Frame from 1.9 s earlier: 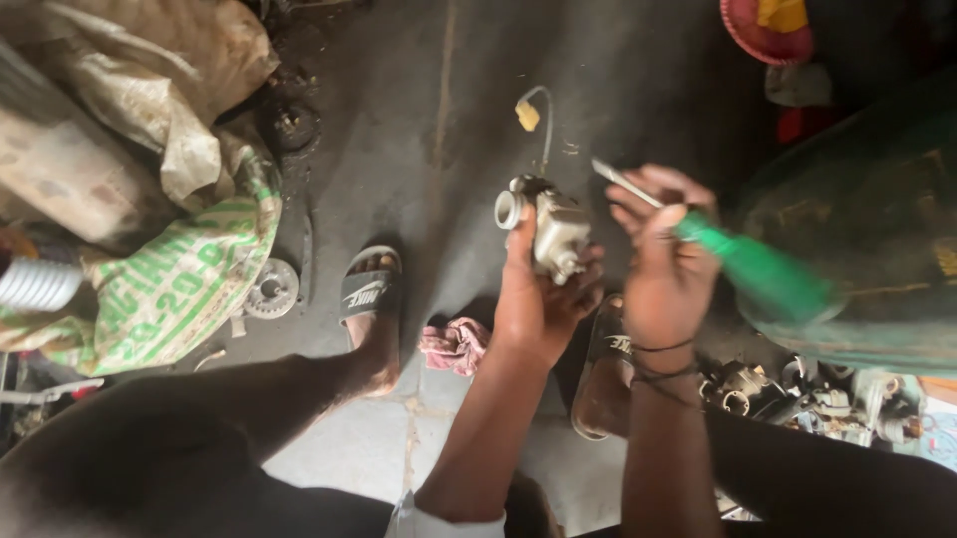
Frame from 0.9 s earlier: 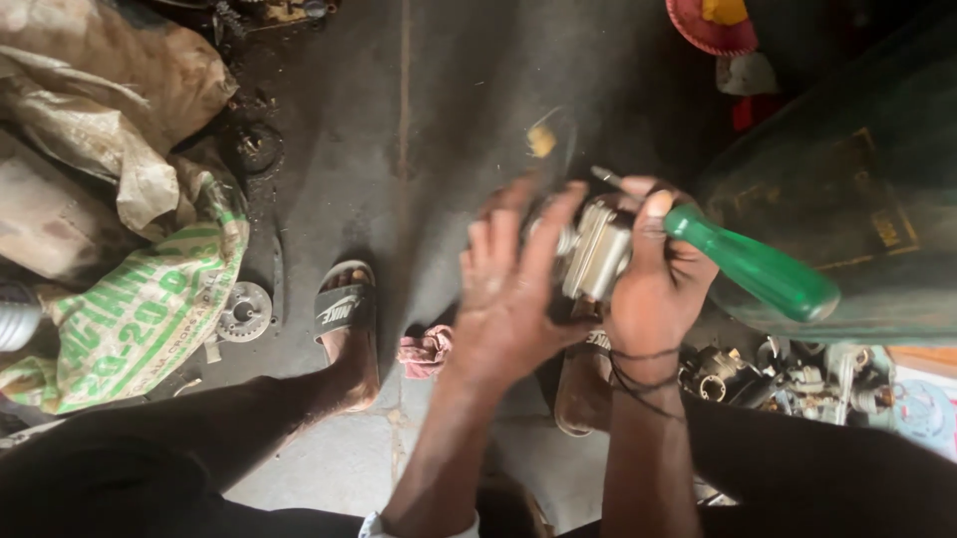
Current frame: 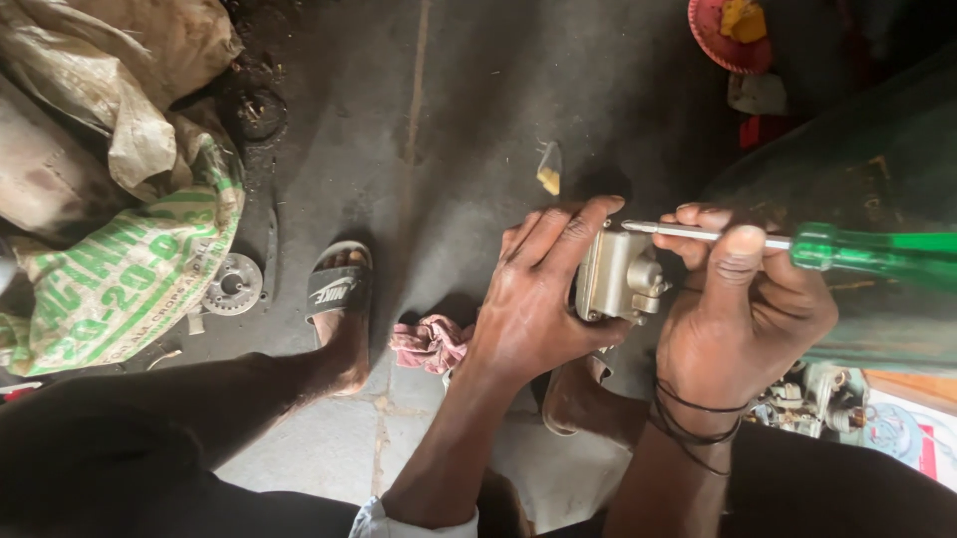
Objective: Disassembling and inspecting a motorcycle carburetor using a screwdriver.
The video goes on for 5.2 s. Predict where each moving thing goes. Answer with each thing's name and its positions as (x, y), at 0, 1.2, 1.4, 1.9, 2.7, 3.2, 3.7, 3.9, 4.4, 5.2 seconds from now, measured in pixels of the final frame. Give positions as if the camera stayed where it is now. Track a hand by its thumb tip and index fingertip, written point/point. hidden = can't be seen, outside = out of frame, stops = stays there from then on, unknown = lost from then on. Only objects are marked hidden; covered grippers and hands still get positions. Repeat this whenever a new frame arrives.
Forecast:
silver metal carburetor: (616, 273) (623, 275) (625, 282) hidden hidden (595, 267) (613, 275) (618, 274) (595, 259) (543, 222)
green-handled screwdriver: (819, 247) (779, 215) (787, 220) hidden hidden (793, 167) (805, 197) (808, 208) (835, 208) (735, 219)
left hand: (617, 325)/(613, 199) (634, 327)/(615, 202) (639, 332)/(621, 206) (345, 304)/(342, 259) (403, 325)/(383, 245) (611, 308)/(583, 199) (636, 322)/(608, 206) (636, 325)/(611, 210) (625, 306)/(577, 195) (589, 266)/(509, 178)
right hand: (744, 229)/(714, 220) (686, 218)/(681, 215) (692, 218)/(719, 203) (535, 189)/(487, 163) (411, 191)/(394, 169) (657, 193)/(644, 176) (675, 213)/(705, 172) (681, 211)/(701, 203) (719, 238)/(725, 217) (605, 250)/(621, 240)

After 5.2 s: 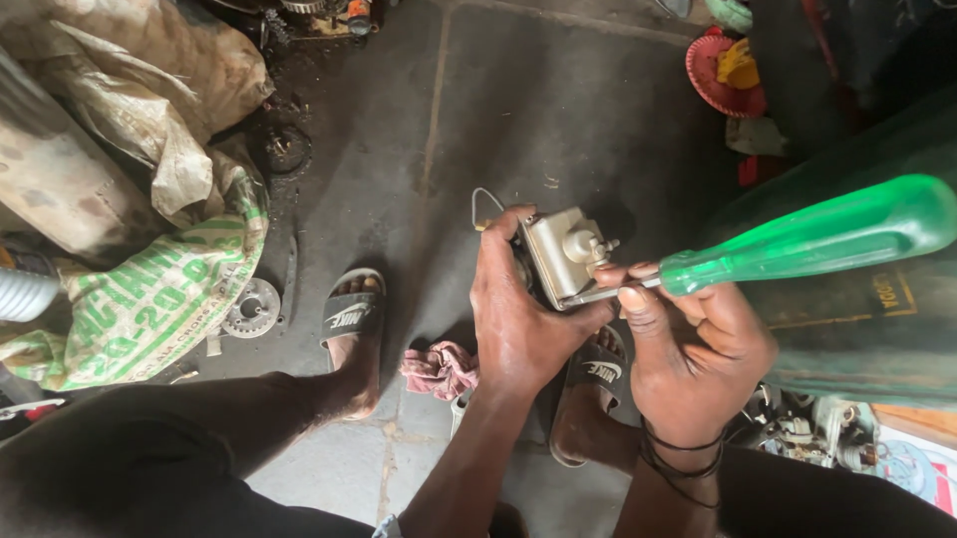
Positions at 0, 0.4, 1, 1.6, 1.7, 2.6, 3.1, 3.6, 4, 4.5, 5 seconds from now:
silver metal carburetor: (562, 254) (563, 257) (601, 281) (607, 294) (610, 297) (592, 265) (584, 258) stops
green-handled screwdriver: (755, 256) (746, 258) (776, 370) (771, 401) (773, 402) (764, 314) (744, 268) (744, 272) (739, 241) (736, 246) (734, 232)
left hand: (607, 298)/(530, 212) (623, 291)/(527, 210) (620, 301)/(578, 224) (631, 319)/(590, 227) (637, 323)/(593, 229) (649, 300)/(564, 201) (645, 295)/(557, 198) (650, 293)/(557, 200) (648, 291)/(556, 197) (646, 288)/(553, 197) (639, 291)/(551, 196)
right hand: (626, 283)/(642, 274) (618, 294)/(633, 266) (865, 413)/(848, 336) outside/(873, 426) (945, 464)/(875, 427) (647, 309)/(716, 270) (623, 291)/(685, 259) (629, 292)/(647, 278) (641, 286)/(661, 276) (636, 284)/(650, 267) (642, 280)/(667, 262)

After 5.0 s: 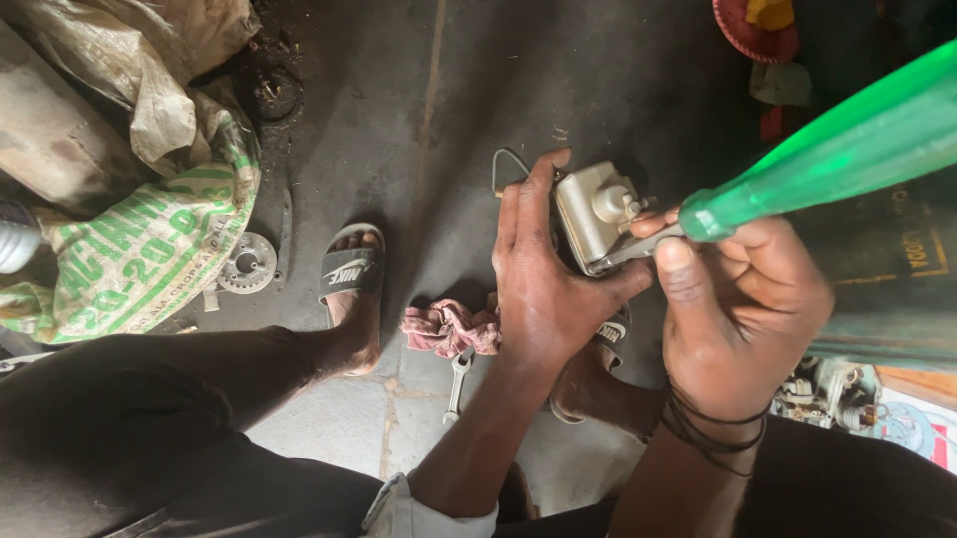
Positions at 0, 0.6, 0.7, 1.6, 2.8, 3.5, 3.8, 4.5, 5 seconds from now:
green-handled screwdriver: (770, 185) (770, 204) (770, 212) (775, 204) (777, 197) (776, 195) (784, 206) (777, 191) (774, 194)
right hand: (661, 240)/(691, 220) (657, 247)/(689, 227) (655, 247)/(689, 236) (661, 242)/(698, 226) (669, 242)/(679, 227) (688, 242)/(678, 225) (675, 237)/(699, 227) (686, 244)/(715, 206) (680, 245)/(687, 223)

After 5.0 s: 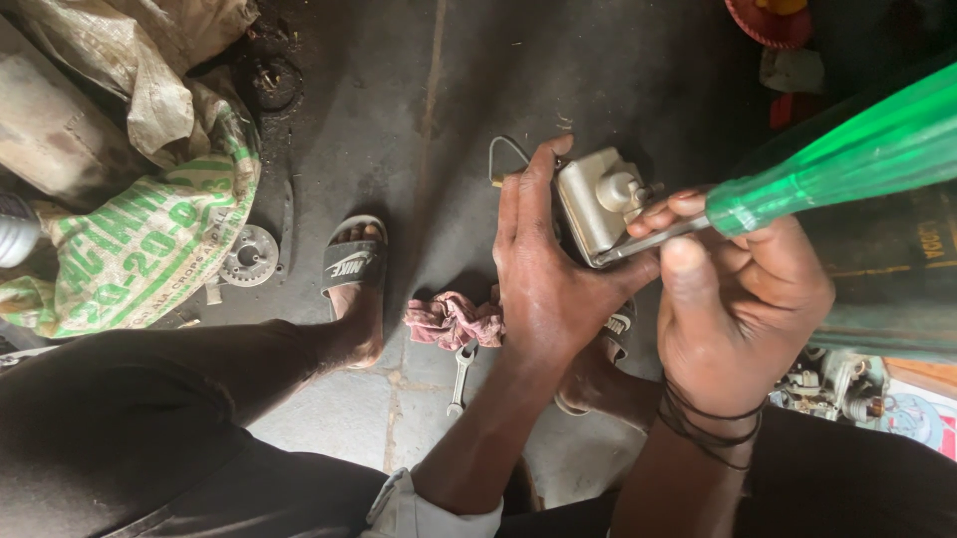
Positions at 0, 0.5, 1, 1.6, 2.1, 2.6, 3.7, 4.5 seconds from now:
right hand: (685, 238)/(691, 215) (681, 230)/(703, 214) (689, 230)/(700, 191) (691, 236)/(700, 212) (695, 239)/(711, 210) (694, 233)/(705, 221) (686, 243)/(696, 186) (700, 234)/(704, 230)

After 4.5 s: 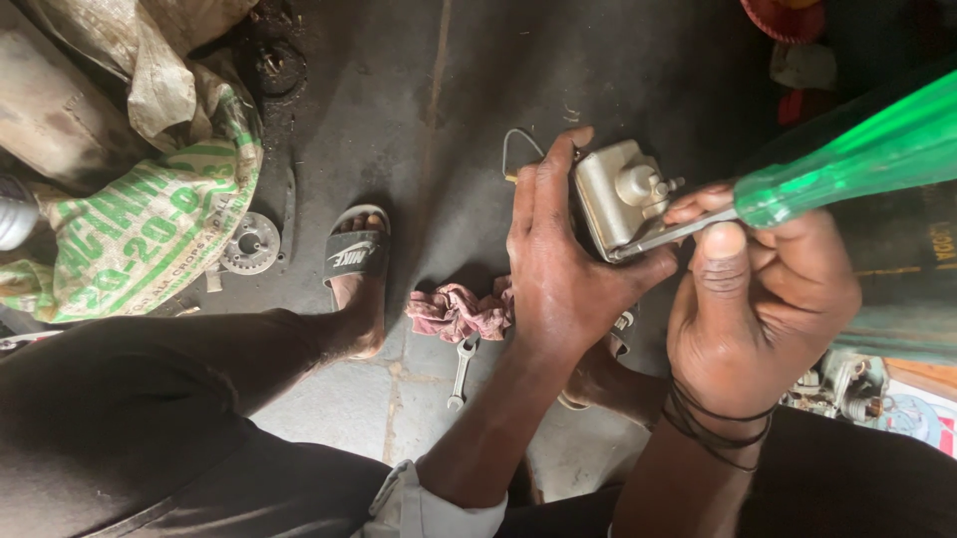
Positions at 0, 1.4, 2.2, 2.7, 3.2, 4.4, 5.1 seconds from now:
silver metal carburetor: (619, 197) (665, 290) (659, 300) (668, 299) (657, 287) (652, 318) (678, 347)
green-handled screwdriver: (792, 185) outside outside outside outside hidden hidden
left hand: (671, 247)/(580, 125) (681, 353)/(692, 194) (661, 360)/(700, 213) (686, 355)/(700, 206) (700, 336)/(684, 178) (702, 376)/(643, 219) (748, 404)/(669, 250)
right hand: (715, 230)/(718, 225) (933, 295)/outside outside/(946, 336) outside/(954, 190) outside unknown

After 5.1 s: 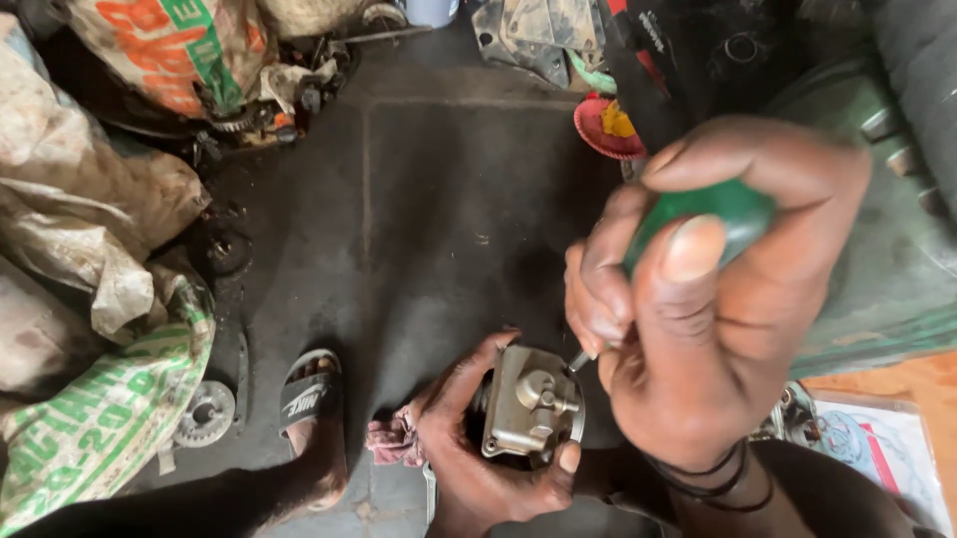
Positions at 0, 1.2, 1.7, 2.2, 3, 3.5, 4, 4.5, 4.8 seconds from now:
silver metal carburetor: (531, 405) (485, 382) (476, 377) (468, 379) (512, 380) (500, 373) (500, 354) (490, 337) (488, 338)
green-handled screwdriver: (673, 242) (570, 200) (600, 202) (552, 209) (630, 248) (621, 263) (591, 237) (526, 243) (532, 245)
left hand: (579, 436)/(516, 333) (529, 420)/(462, 308) (523, 408)/(454, 306) (531, 403)/(444, 309) (568, 417)/(493, 310) (545, 407)/(471, 304) (544, 374)/(486, 291) (522, 358)/(475, 282) (521, 357)/(476, 284)
right hand: (680, 242)/(694, 196) (554, 290)/(521, 241) (545, 293)/(524, 287) (508, 292)/(531, 219) (642, 298)/(636, 245) (612, 307)/(587, 242) (594, 284)/(553, 238) (544, 268)/(524, 233) (538, 267)/(517, 242)

